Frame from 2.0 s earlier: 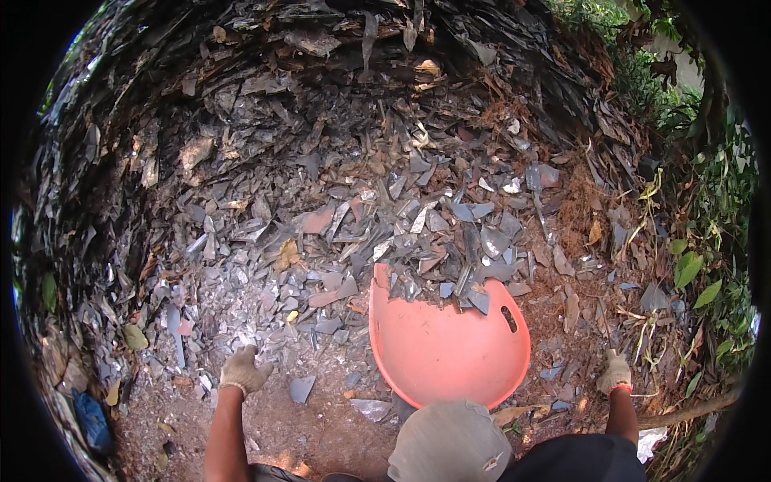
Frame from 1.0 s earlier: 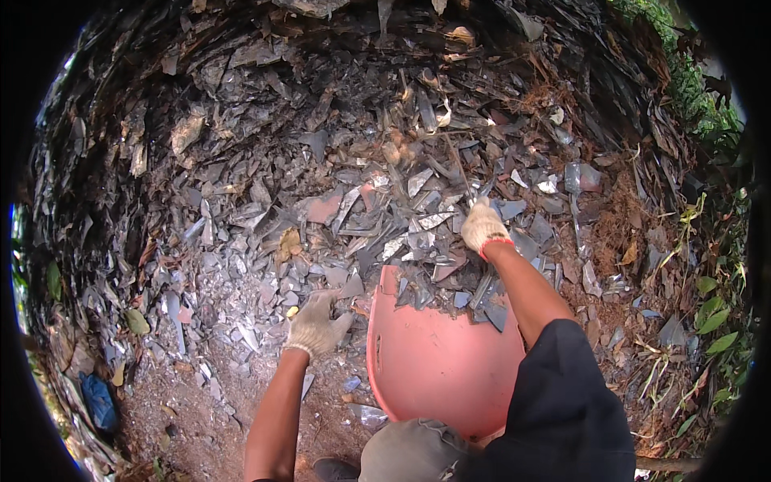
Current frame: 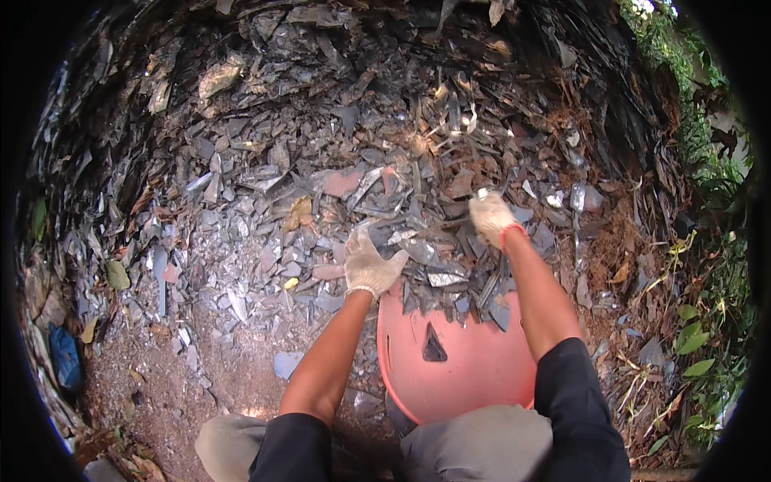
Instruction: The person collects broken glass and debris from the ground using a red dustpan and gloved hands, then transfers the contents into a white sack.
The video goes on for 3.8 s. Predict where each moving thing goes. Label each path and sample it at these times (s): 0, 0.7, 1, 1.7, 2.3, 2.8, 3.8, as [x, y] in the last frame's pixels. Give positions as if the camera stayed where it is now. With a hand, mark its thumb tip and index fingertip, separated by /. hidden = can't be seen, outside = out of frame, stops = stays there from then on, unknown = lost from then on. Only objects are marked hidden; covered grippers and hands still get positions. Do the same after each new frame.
metal hand rake with white handle: [475, 175] [426, 217] [431, 218] [515, 275] [479, 210] [485, 247] [453, 193]
load of broken glass shards: [436, 247] [406, 232] [407, 233] [416, 254] [425, 258] [426, 282] [436, 318]
left hand: [405, 256]/[356, 227] [380, 193]/[324, 190] [355, 189]/[343, 181] [349, 174]/[348, 184] [372, 191]/[368, 200] [386, 228]/[379, 224] [369, 301]/[315, 271]
right hand: [476, 205]/[482, 212] [456, 267]/[461, 255] [469, 269]/[474, 262] [538, 332]/[546, 322] [487, 256]/[495, 245] [493, 308]/[500, 298] [450, 243]/[458, 238]

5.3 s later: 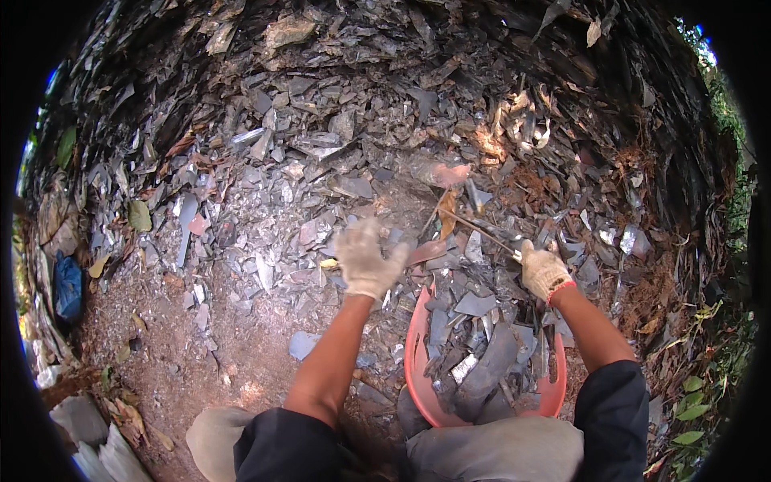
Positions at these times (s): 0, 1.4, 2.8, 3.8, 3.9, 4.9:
metal hand rake with white handle: [479, 231] [539, 259] [494, 225] [529, 302] [525, 340] [559, 303]
load of broken glass shards: [482, 337] [485, 340] [471, 363] [480, 351] [478, 358] [488, 369]
left hand: [406, 250]/[372, 221] [470, 256]/[442, 219] [410, 287]/[405, 239] [489, 285]/[489, 248] [484, 315]/[492, 280] [473, 348]/[462, 294]
right hand: [533, 261]/[533, 253] [528, 327]/[540, 320] [498, 287]/[504, 273] [522, 373]/[534, 364] [515, 408]/[529, 399] [542, 362]/[552, 353]

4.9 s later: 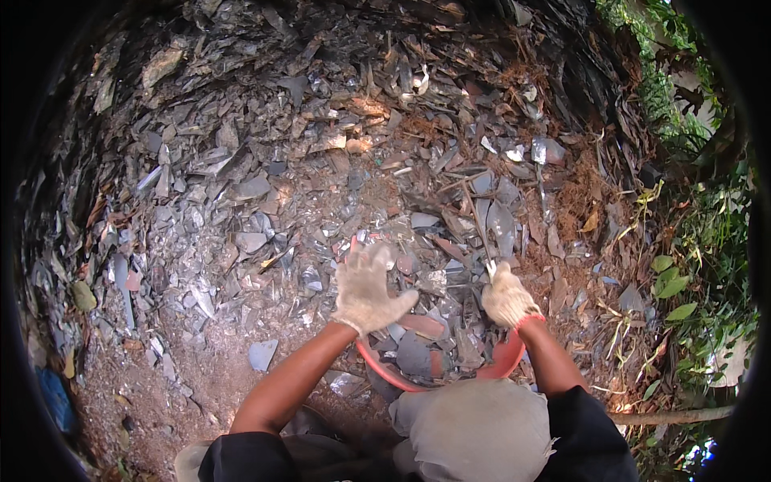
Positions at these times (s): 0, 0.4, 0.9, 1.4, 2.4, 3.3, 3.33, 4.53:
red plastic dustpan: [438, 324] [438, 324] [438, 324] [438, 324] [437, 327] [472, 312] [479, 308] hidden
metal hand rake with white handle: [478, 227] [536, 308] [467, 209] [490, 292] [548, 259] [548, 259] [548, 259] hidden
load of broken glass shards: [436, 313] [434, 310] [424, 303] [434, 308] [433, 316] [458, 294] [463, 288] hidden
left hand: [411, 297]/[381, 251] [387, 259]/[350, 224] [422, 256]/[393, 213] [439, 330]/[435, 299] [364, 309]/[366, 314] [365, 325]/[380, 356] [361, 330]/[380, 360] unknown
right hand: [488, 289]/[496, 277] [541, 380]/[547, 376] [483, 266]/[490, 259] [502, 366]/[514, 360] [498, 293]/[496, 297] [559, 296]/[549, 325] [573, 294]/[559, 324] unknown

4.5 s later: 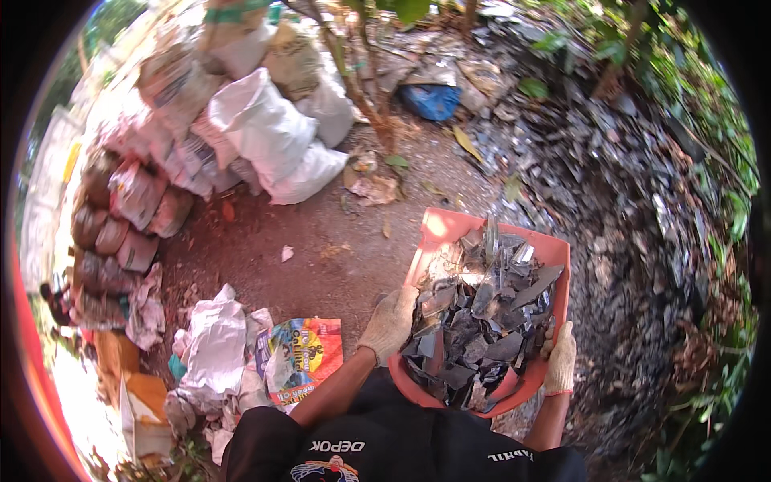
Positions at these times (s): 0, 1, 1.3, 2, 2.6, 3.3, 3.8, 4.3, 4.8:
red plastic dustpan: [482, 313] [283, 158] [301, 158] [334, 204] [336, 177] [311, 190] [316, 173] [318, 166] [424, 311]
load of broken glass shards: [479, 318] [248, 131] [256, 127] [280, 157] [262, 137] [233, 109] [225, 111] [238, 121] [243, 119]
white woven sack: [275, 139] [275, 139] [275, 139] [301, 148] [289, 147] [288, 147] [270, 151] [273, 145] [271, 139]
left hand: [407, 291]/[408, 302] [215, 152]/[221, 165] [231, 153]/[234, 158] [230, 148]/[234, 154] [232, 139]/[236, 145] [238, 128]/[242, 134] [215, 126]/[215, 126] [221, 125]/[222, 129] [226, 131]/[219, 141]
right hand: [569, 319]/[549, 331] [300, 85]/[296, 92] [294, 87]/[300, 95] [305, 111]/[316, 121] [280, 95]/[291, 97] [245, 90]/[255, 87] [254, 70]/[257, 69] [211, 66]/[218, 61] [311, 157]/[340, 155]

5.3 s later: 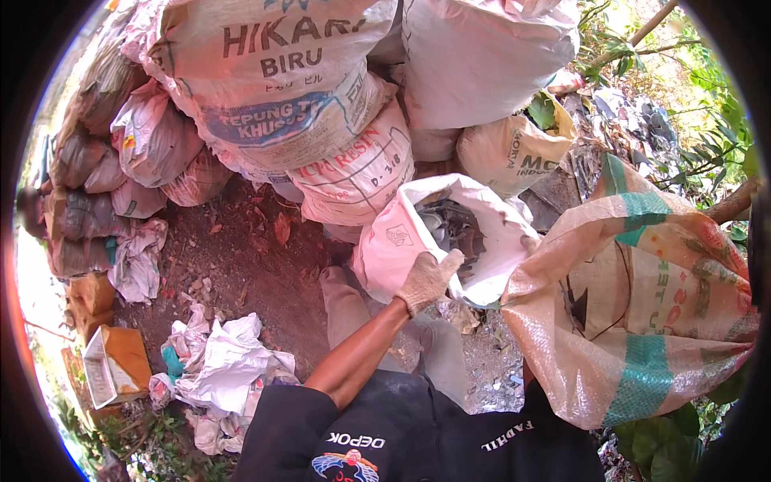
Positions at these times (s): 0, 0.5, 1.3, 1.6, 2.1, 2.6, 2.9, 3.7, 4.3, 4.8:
load of broken glass shards: [452, 235] [425, 245] [453, 246] [464, 236] hidden hidden hidden hidden hidden hidden
white woven sack: [440, 241] [433, 244] [456, 267] [443, 250] [417, 258] [418, 237] [410, 236] stops
left hand: [455, 256]/[437, 272] [364, 260]/[368, 244] [383, 282]/[399, 235] [446, 160]/[450, 151] [437, 222]/[445, 189] [440, 233]/[446, 190] [340, 236]/[355, 199] [392, 366]/[396, 347] [399, 452]/[407, 443] [336, 412]/[351, 412]
right hand: [487, 238]/[488, 235] [505, 260]/[511, 258] [514, 288]/[539, 290] [445, 304]/[498, 298] [428, 188]/[436, 189] [428, 335]/[428, 339] [323, 414]/[323, 414] [265, 401]/[264, 400] [286, 410]/[284, 405] [295, 405]/[286, 398]

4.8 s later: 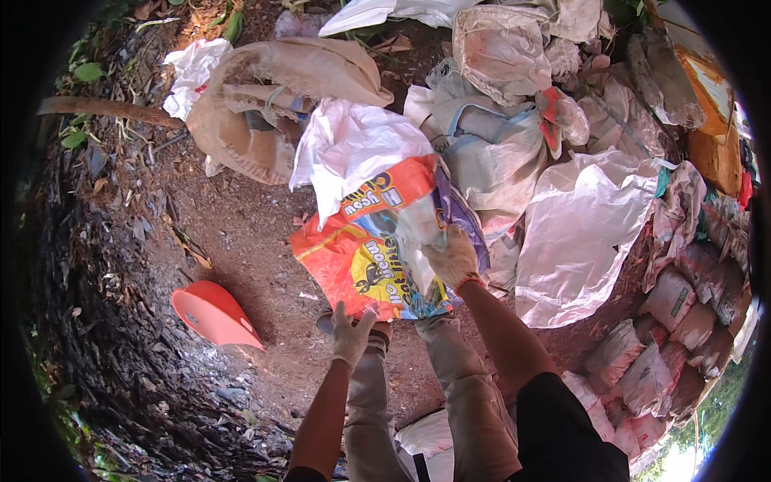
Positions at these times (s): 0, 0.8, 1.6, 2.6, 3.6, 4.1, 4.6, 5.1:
colorful orange cat litter bag: [388, 247] [380, 253] [211, 427] [235, 402] [229, 418] [271, 436] [257, 439] [272, 421]
left hand: [367, 317]/[335, 306] [297, 270]/[308, 273] [234, 468]/[234, 458] [247, 433]/[255, 429] [237, 444]/[244, 441] [307, 468]/[301, 465] [260, 447]/[249, 440] [277, 448]/[278, 444]
right hand: [431, 248]/[451, 233] [462, 221]/[463, 235] [242, 461]/[229, 452] [210, 381]/[210, 373] [207, 393]/[212, 384] [250, 417]/[258, 410] [247, 436]/[248, 429] [283, 415]/[281, 409]

